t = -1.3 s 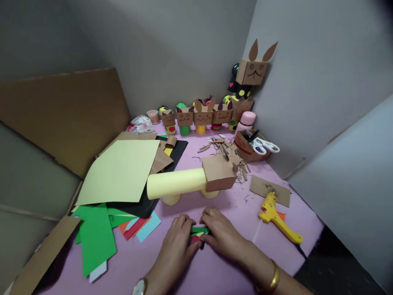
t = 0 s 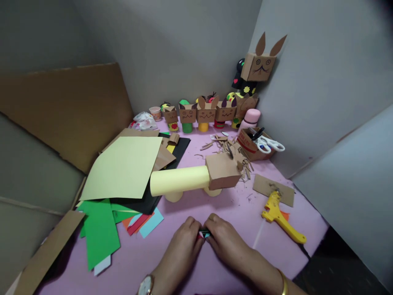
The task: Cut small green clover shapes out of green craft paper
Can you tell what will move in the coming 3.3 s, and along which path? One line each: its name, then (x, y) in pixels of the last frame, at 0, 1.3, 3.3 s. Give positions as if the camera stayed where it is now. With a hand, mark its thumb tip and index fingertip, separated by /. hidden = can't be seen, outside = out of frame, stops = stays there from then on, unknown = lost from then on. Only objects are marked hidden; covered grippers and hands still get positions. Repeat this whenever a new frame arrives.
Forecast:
bunch of colored paper scraps: (204, 234) (222, 218) hidden
left hand: (198, 235)/(204, 237) (217, 225)/(226, 209) (204, 215)/(210, 215)
right hand: (210, 235)/(204, 237) (214, 204)/(213, 211) unknown

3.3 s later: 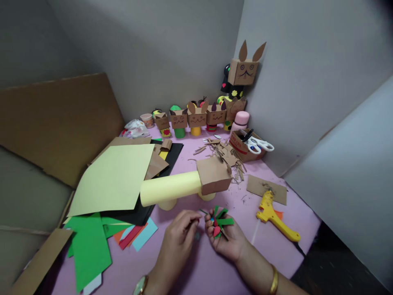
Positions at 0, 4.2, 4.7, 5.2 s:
green craft paper piece: (91, 249) (78, 251) (127, 262) (200, 242)
left hand: (198, 223)/(204, 222) (100, 268)/(99, 253) outside/(107, 287) (175, 256)/(185, 244)

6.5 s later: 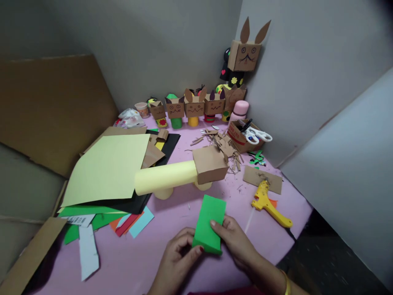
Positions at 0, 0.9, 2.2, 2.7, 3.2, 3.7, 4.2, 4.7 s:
green craft paper piece: (209, 224) (196, 238) (199, 236) (200, 236) (198, 245) (192, 233) (197, 227) (202, 243)
left hand: (201, 243)/(202, 254) (194, 228)/(190, 234) (201, 234)/(202, 233) (200, 231)/(201, 230) (194, 222)/(196, 231) (200, 228)/(199, 228) (187, 221)/(188, 230) (193, 225)/(193, 235)
right hand: (209, 222)/(203, 228) (208, 224)/(205, 240) (204, 223)/(207, 233) (203, 224)/(206, 234) (201, 231)/(193, 234) (201, 225)/(201, 233) (205, 219)/(208, 226) (197, 227)/(201, 226)

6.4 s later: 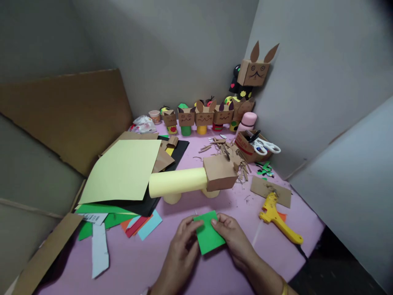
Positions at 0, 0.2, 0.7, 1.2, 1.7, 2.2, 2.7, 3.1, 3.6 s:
green craft paper piece: (209, 232) (207, 233) (202, 228) (201, 228) (203, 231) (204, 237) (206, 238) (205, 240) (202, 249)
left hand: (199, 237)/(202, 224) (199, 243)/(211, 243) (198, 231)/(200, 238) (199, 228)/(199, 237) (202, 231)/(199, 238) (203, 237)/(209, 238) (204, 235)/(207, 249) (205, 237)/(208, 252) (199, 232)/(197, 246)
right hand: (212, 220)/(209, 226) (211, 224)/(207, 229) (208, 226)/(206, 236) (210, 227)/(205, 241) (208, 229)/(210, 240) (205, 234)/(211, 244) (204, 231)/(209, 239) (206, 224)/(209, 240) (201, 235)/(207, 247)

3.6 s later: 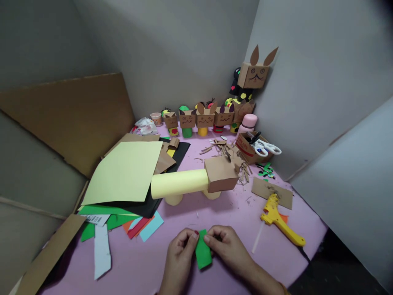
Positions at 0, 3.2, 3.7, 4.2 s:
black-handled scissors: hidden hidden (206, 246) (223, 241)

